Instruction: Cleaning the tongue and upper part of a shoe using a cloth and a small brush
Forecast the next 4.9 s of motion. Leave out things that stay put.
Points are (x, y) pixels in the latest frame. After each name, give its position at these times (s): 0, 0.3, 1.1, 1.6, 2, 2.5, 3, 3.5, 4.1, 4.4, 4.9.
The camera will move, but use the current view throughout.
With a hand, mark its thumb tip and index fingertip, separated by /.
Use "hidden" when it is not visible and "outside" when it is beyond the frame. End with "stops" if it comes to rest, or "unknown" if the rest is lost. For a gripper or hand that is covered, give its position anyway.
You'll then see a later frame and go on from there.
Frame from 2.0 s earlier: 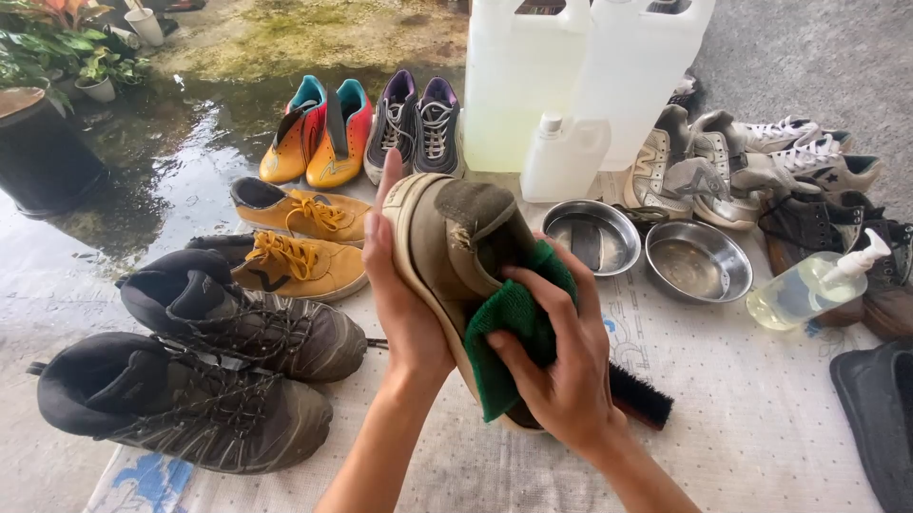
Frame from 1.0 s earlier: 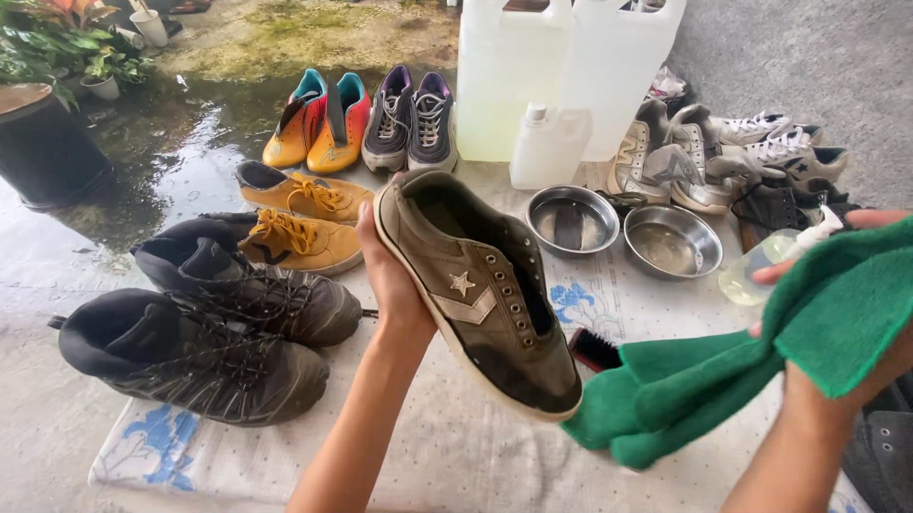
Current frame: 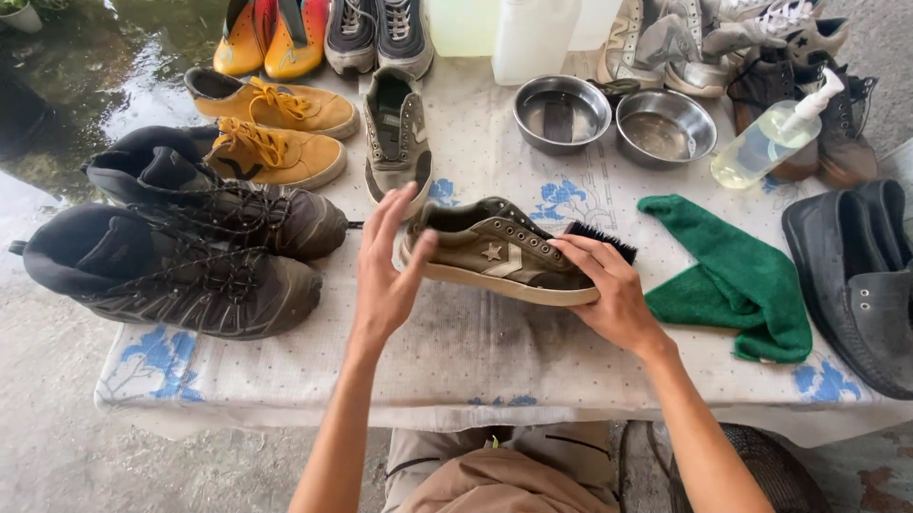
olive green sneaker: (499, 256) (495, 288) (500, 285) (504, 270) (501, 263) (497, 270) (498, 274) (498, 280) (492, 288) stops
left hand: (436, 232)/(415, 184) (501, 304)/(508, 233) (492, 288)/(516, 232) (499, 273)/(515, 215) (528, 306)/(526, 290) (522, 310)/(522, 306) (522, 308)/(524, 311) (524, 340)/(501, 231) (509, 365)/(547, 264) (511, 337)/(551, 264) (515, 331)/(550, 255)
right hand: (551, 291)/(548, 242) (547, 314)/(537, 270) (537, 303)/(563, 243) (546, 328)/(551, 253) (555, 317)/(551, 259) (552, 325)/(550, 265) (550, 331)/(549, 270) (549, 332)/(548, 267) (535, 338)/(536, 273) stops

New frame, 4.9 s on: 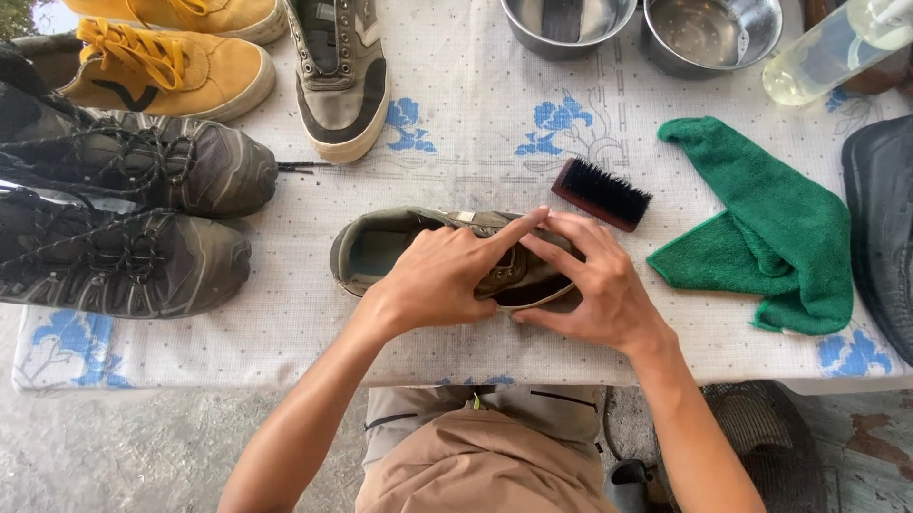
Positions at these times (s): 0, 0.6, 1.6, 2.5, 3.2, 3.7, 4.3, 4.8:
olive green sneaker: (459, 256) (454, 255) (465, 252) (468, 248) (458, 241) (465, 240) (478, 230) (475, 239)
left hand: (489, 309)/(537, 212) (484, 318)/(534, 224) (474, 303)/(572, 208) (502, 295)/(569, 223) (452, 249)/(513, 172) (436, 254)/(500, 156) (399, 239)/(421, 134) (422, 226)/(422, 171)
right hand: (510, 318)/(522, 237) (495, 327)/(506, 241) (513, 277)/(533, 264) (543, 293)/(545, 253) (551, 274)/(550, 243) (556, 285)/(558, 246) (554, 280)/(562, 263) (549, 292)/(555, 276)

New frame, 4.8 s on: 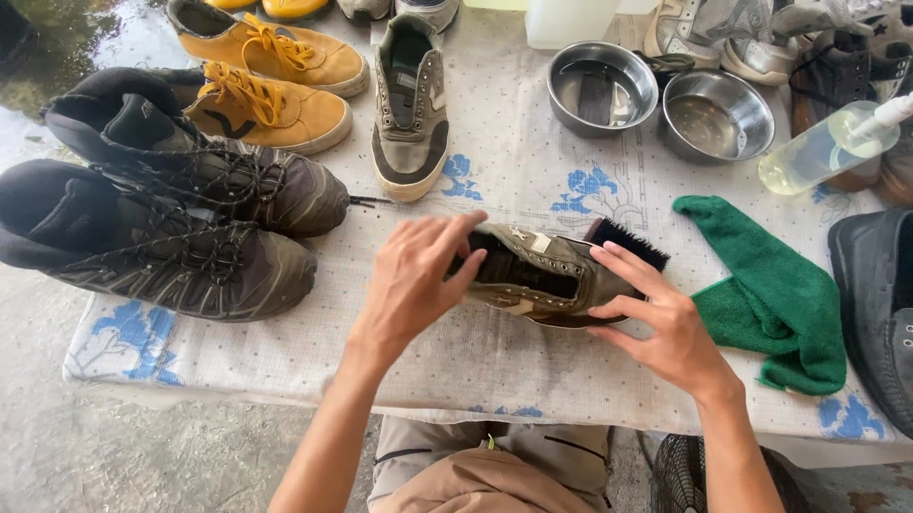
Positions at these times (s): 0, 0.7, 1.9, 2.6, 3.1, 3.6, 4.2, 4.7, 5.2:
olive green sneaker: (525, 275) (536, 281) (500, 287) (497, 274) (494, 269) (491, 269) (489, 268) (489, 269) (510, 263)
red brush with black bristles: (628, 245) (628, 245) (629, 255) (585, 72) (589, 86) (585, 91) (590, 74) (604, 43) (628, 58)
left hand: (480, 259)/(490, 212) (525, 264)/(545, 167) (525, 279)/(523, 200) (516, 268)/(516, 208) (514, 271)/(523, 219) (513, 272)/(524, 225) (499, 267)/(523, 217) (498, 263)/(519, 219) (523, 219)/(551, 207)
right hand: (585, 330)/(591, 316) (564, 342)/(585, 299) (625, 285)/(648, 249) (566, 57)/(602, 73) (567, 74)/(616, 72) (561, 87)/(603, 87) (570, 68)/(609, 65) (596, 59)/(602, 39) (627, 53)/(634, 33)

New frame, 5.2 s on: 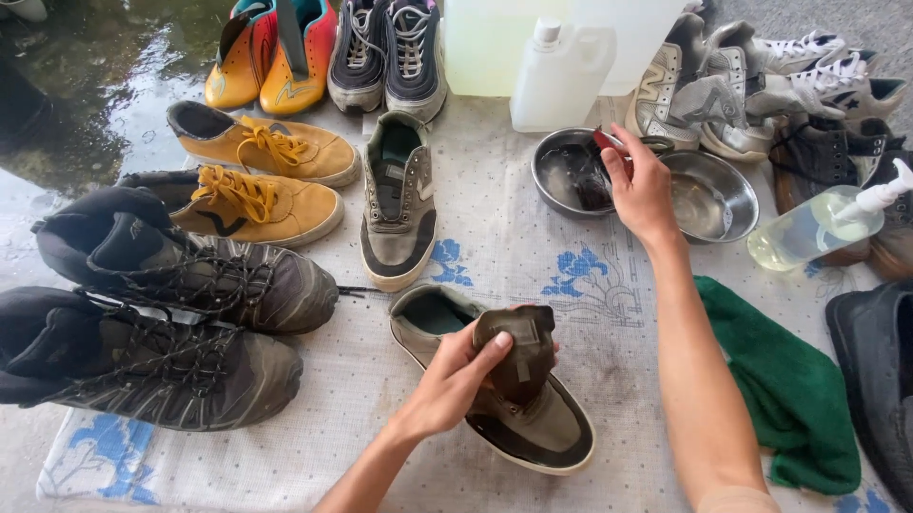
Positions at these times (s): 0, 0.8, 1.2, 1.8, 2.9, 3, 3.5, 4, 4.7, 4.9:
olive green sneaker: (495, 379) (549, 414) (538, 299) (505, 303) (502, 299) stops
red brush with black bristles: (606, 154) (591, 156) (593, 150) (576, 150) stops
left hand: (506, 336)/(536, 315) (564, 314)/(599, 273) (563, 324)/(594, 285) (483, 263)/(464, 208) (522, 291)/(480, 233) (520, 291)/(482, 234) (508, 280)/(468, 237) (528, 295)/(486, 262) (528, 297)/(474, 230) (510, 280)/(484, 245)
right hand: (604, 149)/(611, 126) (591, 159)/(600, 119) (590, 153)/(600, 116) (582, 160)/(585, 129) (583, 154)/(594, 122) (582, 153)/(593, 124) (586, 156)/(587, 126) (589, 157)/(586, 125) (584, 158)/(583, 131) (582, 160)/(577, 134)

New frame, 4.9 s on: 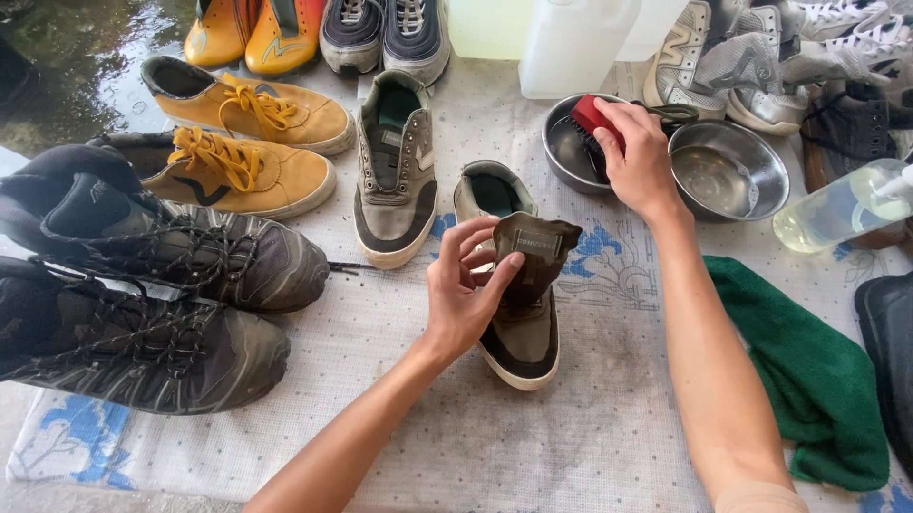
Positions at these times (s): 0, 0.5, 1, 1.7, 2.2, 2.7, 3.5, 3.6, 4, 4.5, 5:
red brush with black bristles: (592, 120) (589, 121) (588, 120) (586, 122) (585, 120) (584, 123) (586, 122) (586, 121) (614, 104) (607, 105) (630, 101)
left hand: (518, 259)/(491, 219) (504, 246)/(487, 199) (502, 246)/(485, 206) (414, 225)/(426, 194) (512, 262)/(491, 224) (407, 206)/(401, 175) (462, 202)/(454, 169) (446, 205)/(447, 169) (409, 260)/(420, 214) (513, 287)/(514, 212) (532, 268)/(493, 200)
right hand: (598, 129)/(594, 100) (599, 130)/(594, 102) (599, 129)/(593, 104) (598, 129)/(592, 105) (597, 130)/(592, 105) (597, 130)/(591, 106) (596, 131)/(594, 105) (597, 130)/(593, 105) (615, 109)/(620, 73) (620, 122)/(616, 87) (647, 96)/(647, 67)

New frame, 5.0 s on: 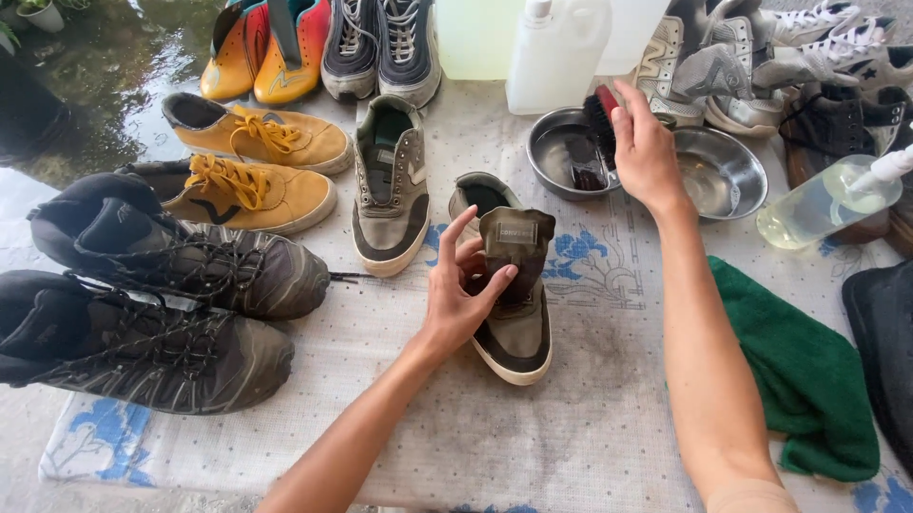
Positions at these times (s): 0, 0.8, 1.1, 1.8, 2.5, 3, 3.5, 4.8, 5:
red brush with black bristles: (603, 114) (599, 111) (592, 114) (683, 141) (695, 167) (703, 155) (756, 111) (726, 141) (723, 139)
left hand: (513, 270)/(475, 208) (513, 272)/(470, 213) (520, 280)/(476, 214) (530, 288)/(486, 217) (530, 289)/(472, 210) (527, 285)/(479, 211) (525, 286)/(490, 226) (515, 284)/(486, 214) (515, 283)/(486, 218)
right hand: (618, 109)/(618, 82) (602, 130)/(613, 84) (595, 137)/(602, 80) (676, 154)/(697, 98) (692, 184)/(703, 155) (698, 165)/(706, 135) (748, 124)/(769, 90) (726, 153)/(738, 120) (723, 151)/(734, 120)

